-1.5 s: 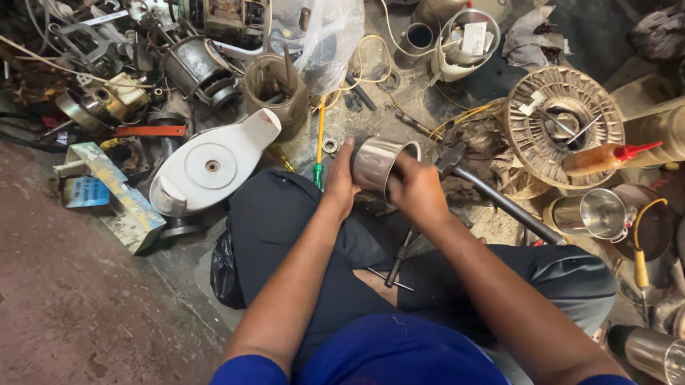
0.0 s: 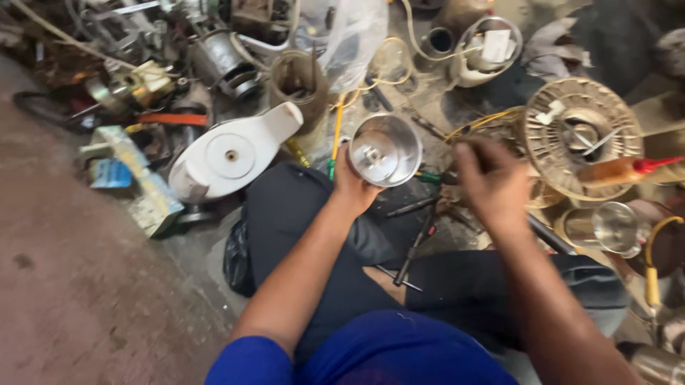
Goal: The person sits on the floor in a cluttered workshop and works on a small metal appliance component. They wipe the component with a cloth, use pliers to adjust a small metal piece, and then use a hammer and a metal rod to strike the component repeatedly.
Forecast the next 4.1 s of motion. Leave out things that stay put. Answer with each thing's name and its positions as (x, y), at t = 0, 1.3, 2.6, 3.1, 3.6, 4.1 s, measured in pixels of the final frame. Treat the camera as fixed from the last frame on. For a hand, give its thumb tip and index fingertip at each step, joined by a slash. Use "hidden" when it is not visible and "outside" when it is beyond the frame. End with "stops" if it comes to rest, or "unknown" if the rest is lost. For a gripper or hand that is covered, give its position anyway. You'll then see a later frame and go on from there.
steel mixer jar with black base: (384, 150) (509, 231) (273, 172) (321, 188) (300, 155) (312, 155)
short metal pipe: hidden (405, 159) (405, 159) (386, 157) (404, 138) (381, 145)
dirty brown rag: (478, 153) (496, 144) stops
left hand: (348, 146)/(371, 141) (548, 276)/(480, 184) (221, 147)/(278, 128) (281, 148)/(300, 145) (257, 134)/(294, 127) (263, 133)/(296, 126)
right hand: (458, 146)/(457, 138) (521, 225)/(491, 207) (428, 216)/(431, 207) (393, 169)/(384, 145) (386, 151)/(408, 127) (365, 159)/(380, 133)

